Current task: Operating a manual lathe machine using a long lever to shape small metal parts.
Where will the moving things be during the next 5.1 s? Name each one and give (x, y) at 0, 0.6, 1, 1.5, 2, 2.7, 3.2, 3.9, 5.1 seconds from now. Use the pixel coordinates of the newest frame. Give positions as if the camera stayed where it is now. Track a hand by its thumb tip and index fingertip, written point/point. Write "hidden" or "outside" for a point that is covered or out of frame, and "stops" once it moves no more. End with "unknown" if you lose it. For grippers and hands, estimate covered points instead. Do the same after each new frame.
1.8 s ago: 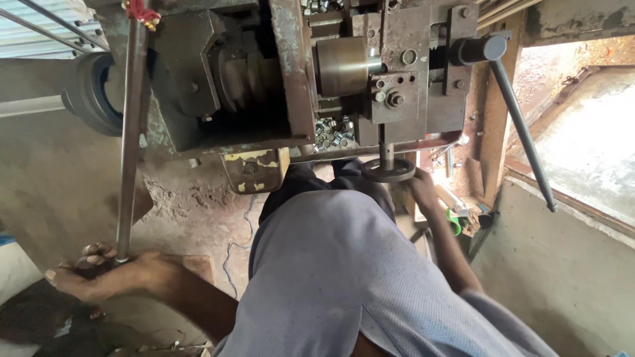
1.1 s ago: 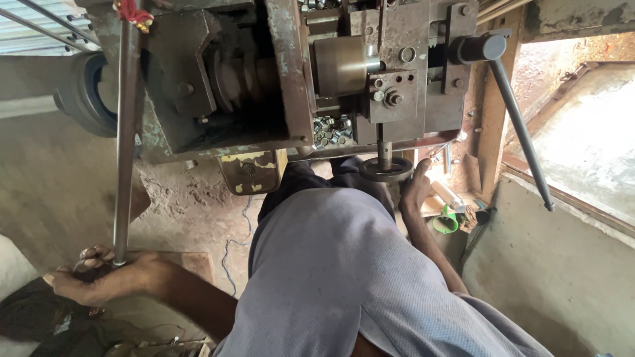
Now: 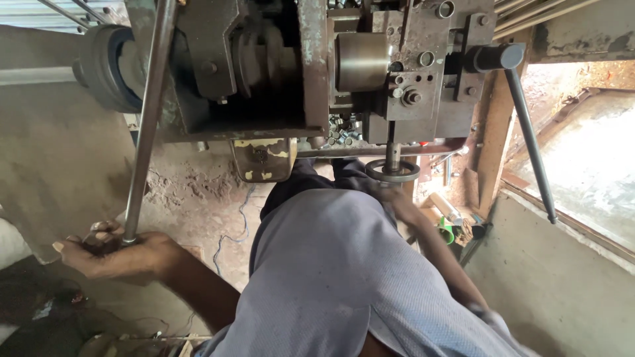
dark metal handwheel: (393, 171) (391, 167) (392, 170) (394, 171) (394, 160) (397, 146) (394, 151) (397, 169) (389, 170)
left hand: (68, 259)/(73, 237) (94, 241)/(55, 245) (60, 255)/(70, 234) (69, 253)/(78, 233) (64, 251)/(71, 241) (88, 250)/(104, 244) (63, 250)/(71, 237) (85, 262)/(62, 232) (86, 248)/(75, 235)
right hand: (382, 187)/(374, 191) (387, 185)/(384, 181) (391, 178)/(385, 176) (438, 167)/(408, 181) (397, 162)/(389, 173) (376, 152)/(377, 156) (380, 156)/(379, 156) (440, 165)/(411, 171) (374, 182)/(369, 171)

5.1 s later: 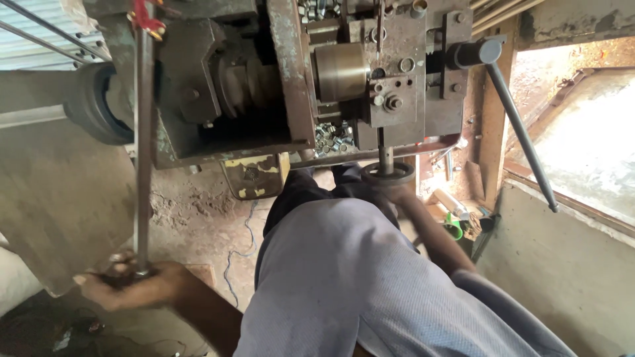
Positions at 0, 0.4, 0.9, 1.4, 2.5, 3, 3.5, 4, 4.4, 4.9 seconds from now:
long steel lever with red ribbon: (144, 147) (133, 146) (134, 150) (134, 151) (139, 149) (133, 150) (132, 153) (135, 155) (133, 145) (142, 145)
left hand: (94, 284)/(83, 272) (81, 296)/(62, 269) (72, 300)/(75, 275) (66, 292)/(80, 275) (128, 260)/(81, 281) (67, 293)/(76, 273) (62, 294)/(85, 283) (61, 292)/(84, 284) (91, 296)/(71, 273) (122, 281)/(86, 280)
right hand: (373, 186)/(368, 176) (379, 190)/(374, 187) (408, 171)/(390, 176) (432, 165)/(404, 181) (381, 176)/(377, 176) (395, 182)/(390, 178) (430, 168)/(401, 176) (432, 166)/(406, 184) (364, 178)/(365, 180) (375, 184)/(371, 179)

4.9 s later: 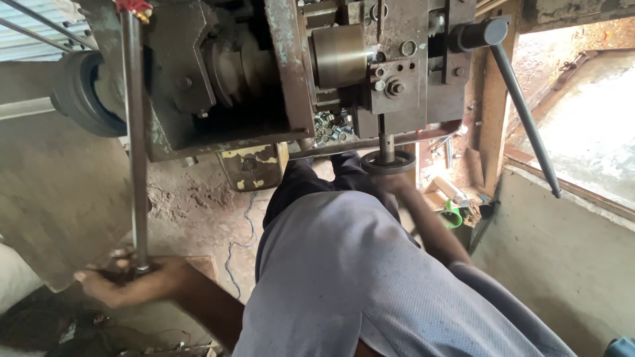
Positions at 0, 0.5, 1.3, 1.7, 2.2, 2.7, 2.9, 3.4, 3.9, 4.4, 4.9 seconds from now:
long steel lever with red ribbon: (137, 137) (121, 138) stops
left hand: (121, 277)/(83, 277) (56, 292)/(63, 265) (58, 290)/(76, 269) (62, 288)/(71, 269) (73, 289)/(79, 268) (82, 295)/(59, 275) (58, 289)/(72, 267) (62, 289)/(74, 268) (62, 288)/(78, 269) (94, 287)/(67, 268) (98, 266)/(67, 272)
right hand: (376, 175)/(371, 170) (392, 177)/(386, 177) (432, 153)/(404, 171) (416, 159)/(397, 176) (393, 181)/(384, 181) (360, 175)/(361, 173) (397, 177)/(391, 177) (428, 157)/(399, 163) (430, 153)/(404, 172) (400, 170)/(392, 172) (365, 170)/(365, 172)

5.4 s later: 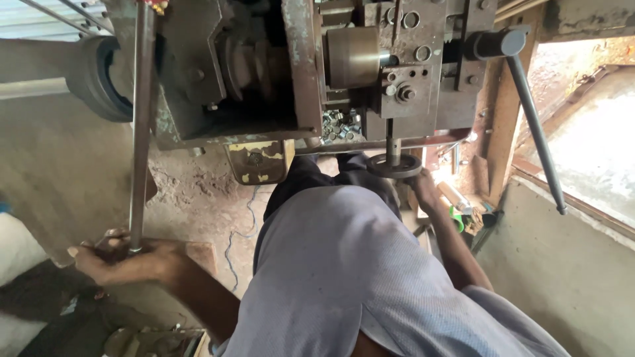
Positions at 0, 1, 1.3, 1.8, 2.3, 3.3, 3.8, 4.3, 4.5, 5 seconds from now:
left hand: (76, 259)/(88, 244) (68, 267)/(85, 253) (75, 271)/(88, 253) (71, 269)/(92, 254) (74, 267)/(88, 249) (73, 266)/(73, 248) (71, 267)/(88, 250) stops
right hand: (405, 172)/(397, 174) (406, 177)/(400, 177) (400, 172)/(387, 183) (444, 157)/(422, 181) (415, 162)/(399, 173) (371, 176)/(368, 177) (396, 169)/(388, 172) (441, 156)/(417, 176) (442, 155)/(417, 176) (399, 168)/(394, 171)

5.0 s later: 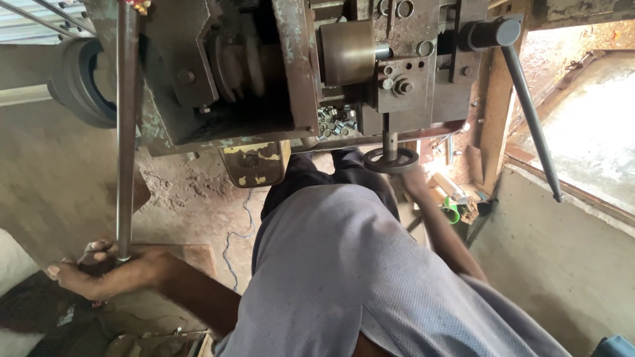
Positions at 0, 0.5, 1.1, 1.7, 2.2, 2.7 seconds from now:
left hand: (62, 274)/(75, 260) (114, 248)/(83, 273) (67, 286)/(76, 257) (66, 287)/(74, 255) (66, 278)/(76, 256) (117, 265)/(75, 270)
right hand: (393, 166)/(388, 169) (382, 168)/(378, 164) (385, 169)/(378, 173) (435, 153)/(403, 162) (371, 163)/(369, 175) (375, 176)/(372, 162)

